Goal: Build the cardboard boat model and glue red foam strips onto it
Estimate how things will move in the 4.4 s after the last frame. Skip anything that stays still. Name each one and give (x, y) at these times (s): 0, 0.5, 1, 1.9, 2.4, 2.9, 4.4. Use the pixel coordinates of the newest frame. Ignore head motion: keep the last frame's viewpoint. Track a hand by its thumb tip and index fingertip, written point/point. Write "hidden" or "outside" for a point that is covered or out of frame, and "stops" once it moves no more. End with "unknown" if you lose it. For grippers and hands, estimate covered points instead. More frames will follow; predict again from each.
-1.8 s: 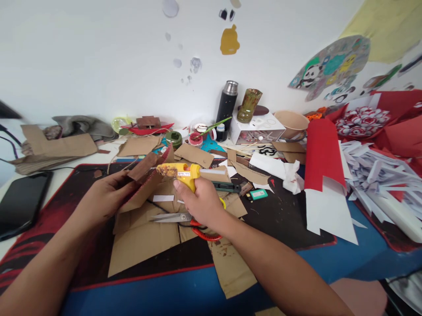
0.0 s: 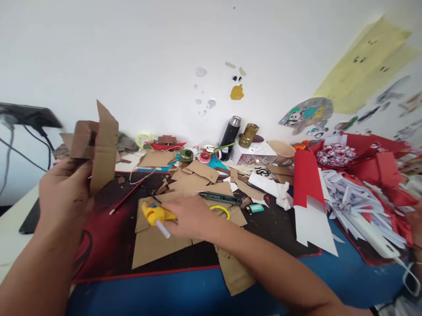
brown and red cardboard boat model: (98, 149) (110, 152) (121, 154) (152, 173) (159, 178) hidden (166, 187)
yellow hot glue gun: (156, 214) (118, 244) (119, 249) stops
small red foam strip: hidden (199, 202) hidden hidden hidden (190, 197) (182, 184)
right hand: (156, 224)/(164, 215) (119, 254)/(132, 236) (187, 194)/(189, 196) (201, 204)/(197, 202) (200, 208)/(200, 207) (189, 200)/(193, 202) (180, 182)/(186, 187)

